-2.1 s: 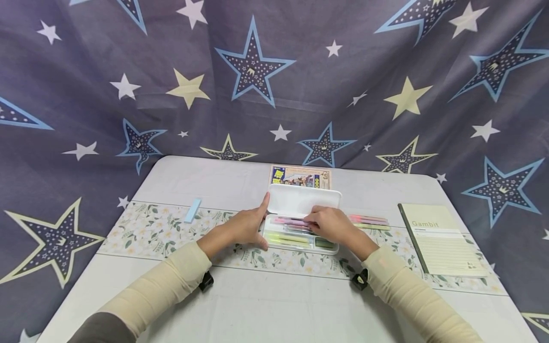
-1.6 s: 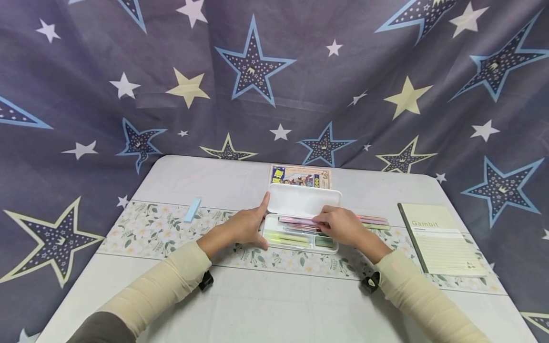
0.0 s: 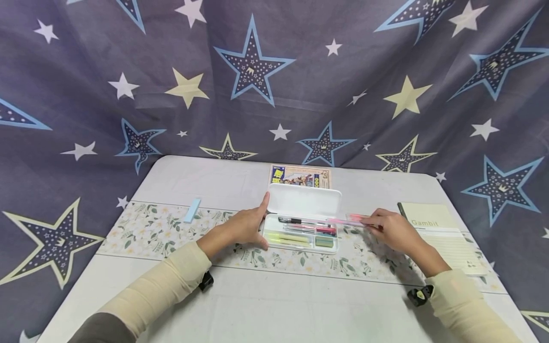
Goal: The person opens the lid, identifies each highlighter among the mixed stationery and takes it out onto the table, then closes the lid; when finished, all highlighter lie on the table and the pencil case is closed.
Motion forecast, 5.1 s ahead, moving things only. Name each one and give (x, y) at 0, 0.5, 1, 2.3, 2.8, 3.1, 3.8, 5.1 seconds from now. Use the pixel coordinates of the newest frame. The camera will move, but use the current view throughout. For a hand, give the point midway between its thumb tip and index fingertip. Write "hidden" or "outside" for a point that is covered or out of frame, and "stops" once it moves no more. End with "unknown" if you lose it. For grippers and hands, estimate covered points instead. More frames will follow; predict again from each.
pink highlighter: (346, 222) (358, 224) (366, 227) (371, 229) stops
right hand: (357, 224) (367, 228) (376, 230) (380, 230) (368, 226) (359, 225) (340, 225) (300, 235)

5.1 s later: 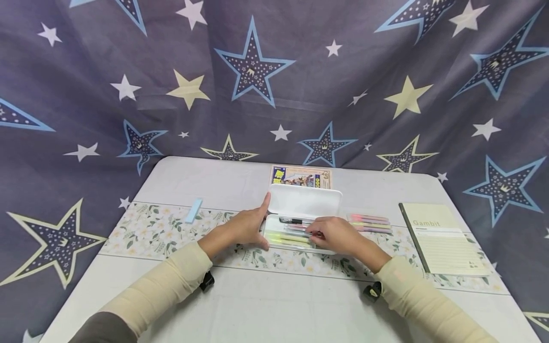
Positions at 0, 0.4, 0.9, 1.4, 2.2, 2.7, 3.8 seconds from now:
yellow highlighter: (290, 237) (289, 238) (290, 237) (302, 233) (330, 226) (345, 222) (367, 215)
right hand: (301, 236) (295, 239) (299, 240) (312, 233) (340, 226) (355, 223) (374, 216)

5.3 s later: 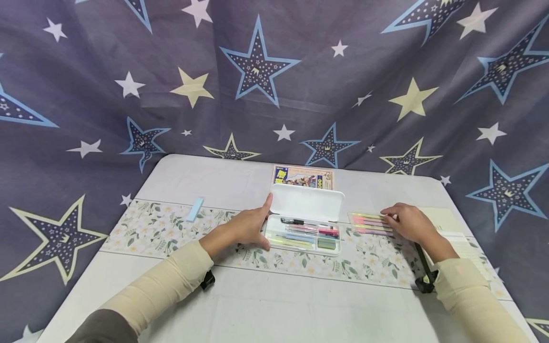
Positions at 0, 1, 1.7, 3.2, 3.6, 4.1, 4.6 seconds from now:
yellow highlighter: (292, 242) (292, 242) (292, 242) (291, 241) (295, 241) (303, 238) (318, 235)
right hand: (376, 216) (344, 223) (314, 233) (300, 244) (303, 241) (312, 238) (328, 235)

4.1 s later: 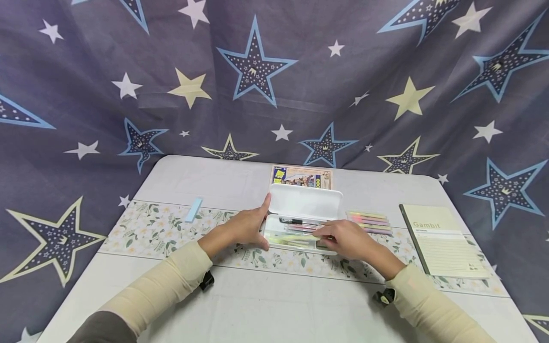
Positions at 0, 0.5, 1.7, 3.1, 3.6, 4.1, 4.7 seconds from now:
yellow highlighter: (301, 237) (316, 234) (357, 228) (372, 235) stops
right hand: (310, 237) (326, 234) (366, 232) (381, 237) (383, 235) (383, 230) (358, 227)

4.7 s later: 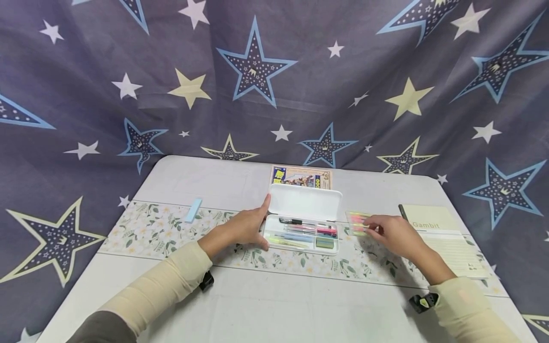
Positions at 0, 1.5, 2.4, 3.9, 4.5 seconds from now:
yellow highlighter: (289, 243) (289, 243) (289, 243) (297, 244) (315, 242)
right hand: (358, 227) (300, 243) (295, 245) (308, 246) (325, 242)

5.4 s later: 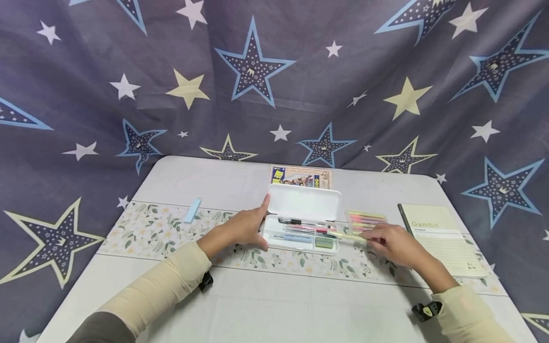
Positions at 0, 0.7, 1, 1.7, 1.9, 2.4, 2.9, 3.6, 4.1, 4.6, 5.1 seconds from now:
yellow highlighter: (347, 236) (362, 238) (366, 238) stops
right hand: (357, 239) (373, 240) (378, 241) (380, 241) (381, 240) (378, 235) (360, 230) (335, 229) (314, 232) (301, 238) (299, 240)

